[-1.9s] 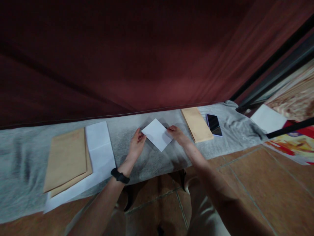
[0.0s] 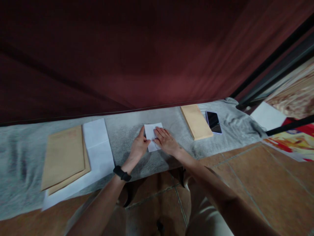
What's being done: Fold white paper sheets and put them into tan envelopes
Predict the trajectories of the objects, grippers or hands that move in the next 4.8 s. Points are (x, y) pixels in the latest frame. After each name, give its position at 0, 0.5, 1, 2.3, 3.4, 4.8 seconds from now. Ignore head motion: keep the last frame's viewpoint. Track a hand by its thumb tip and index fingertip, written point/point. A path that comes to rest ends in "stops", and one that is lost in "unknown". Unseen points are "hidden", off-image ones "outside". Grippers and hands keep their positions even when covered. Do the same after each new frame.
left hand: (149, 140)/(144, 127) (149, 139)/(148, 129) (157, 139)/(153, 129) (162, 158)/(160, 144) (148, 147)/(151, 146) (157, 143)/(157, 134)
right hand: (155, 141)/(154, 131) (155, 137)/(155, 127) (158, 138)/(155, 129) (163, 138)/(161, 129) (158, 150)/(158, 133) (162, 140)/(155, 134)

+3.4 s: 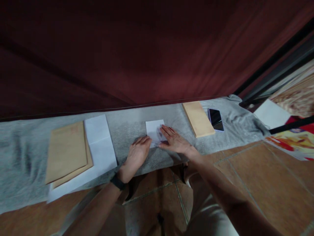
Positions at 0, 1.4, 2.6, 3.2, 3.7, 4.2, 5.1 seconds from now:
left hand: (149, 144)/(152, 143) (158, 140)/(158, 131) (164, 152)/(162, 142) (165, 161)/(162, 148) (155, 153)/(157, 146) (153, 137)/(156, 129) (159, 139)/(159, 129)
right hand: (159, 147)/(160, 129) (163, 136)/(157, 130) (156, 136)/(151, 132) (155, 135)/(153, 126) (157, 139)/(153, 131) (160, 145)/(153, 139) (160, 132)/(155, 127)

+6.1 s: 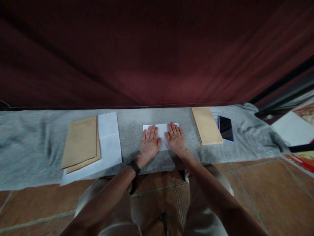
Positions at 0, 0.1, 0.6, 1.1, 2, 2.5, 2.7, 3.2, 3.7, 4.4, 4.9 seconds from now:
left hand: (159, 139)/(156, 129) (158, 139)/(155, 129) (160, 137)/(160, 128) (159, 138)/(162, 129) (158, 137)/(157, 127) (156, 136)/(155, 127) (157, 137)/(159, 129) (166, 149)/(166, 137) (173, 164)/(167, 151) (161, 141)/(163, 129) (162, 138)/(163, 129)
right hand: (167, 134)/(169, 125) (168, 133)/(170, 125) (167, 131)/(168, 124) (161, 134)/(160, 126) (166, 133)/(168, 125) (168, 134)/(173, 125) (168, 134)/(173, 125) (172, 132)/(172, 125) (164, 138)/(160, 132) (164, 135)/(162, 128) (165, 133)/(166, 125)

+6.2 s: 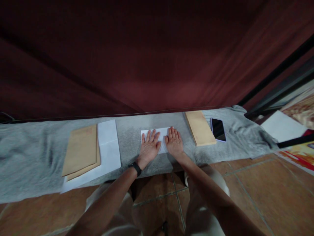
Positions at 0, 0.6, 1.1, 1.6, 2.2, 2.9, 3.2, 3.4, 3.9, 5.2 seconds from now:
left hand: (160, 143)/(159, 134) (160, 142)/(159, 134) (160, 142)/(159, 133) (159, 142)/(159, 133) (159, 142)/(158, 134) (154, 143)/(155, 134) (151, 144)/(148, 135) (150, 145)/(145, 136) (164, 139)/(162, 130) (156, 148)/(157, 137)
right hand: (166, 137)/(170, 129) (167, 137)/(170, 129) (166, 137)/(169, 129) (166, 137)/(169, 129) (165, 137)/(168, 129) (155, 142)/(153, 134) (159, 142)/(158, 134) (166, 143)/(166, 134) (168, 144)/(169, 135) (162, 148)/(158, 142)

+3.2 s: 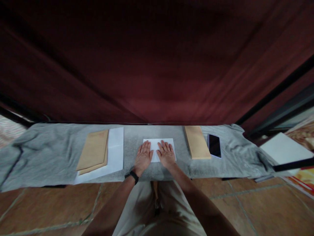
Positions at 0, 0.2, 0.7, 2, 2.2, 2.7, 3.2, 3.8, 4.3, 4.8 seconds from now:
left hand: (152, 152)/(150, 143) (150, 153)/(147, 144) (163, 148)/(162, 140) (156, 156)/(158, 147) (156, 156)/(158, 147) (160, 149)/(160, 141) (157, 152)/(158, 144) (160, 150)/(159, 143) (161, 149)/(160, 142) (157, 150)/(157, 142)
right hand: (158, 151)/(158, 144) (165, 152)/(166, 144) (166, 153)/(168, 145) (161, 157)/(158, 151) (162, 162)/(158, 156) (165, 162)/(159, 158) (161, 148)/(159, 142) (167, 150)/(170, 142) (167, 150)/(170, 143) (162, 149)/(163, 142)

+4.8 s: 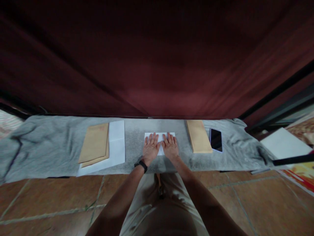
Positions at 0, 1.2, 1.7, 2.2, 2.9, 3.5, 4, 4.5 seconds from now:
left hand: (159, 144)/(158, 136) (162, 160)/(163, 149) (161, 167)/(163, 156) (162, 167)/(164, 156) (163, 167)/(164, 157) (164, 149)/(165, 140) (160, 147)/(158, 138) (153, 147)/(148, 138)
right hand: (163, 143)/(164, 135) (174, 150)/(174, 141) (163, 150)/(160, 144) (161, 144)/(160, 137) (171, 153)/(171, 144) (171, 153)/(171, 145) (171, 154)/(171, 145) (177, 142)/(176, 138)

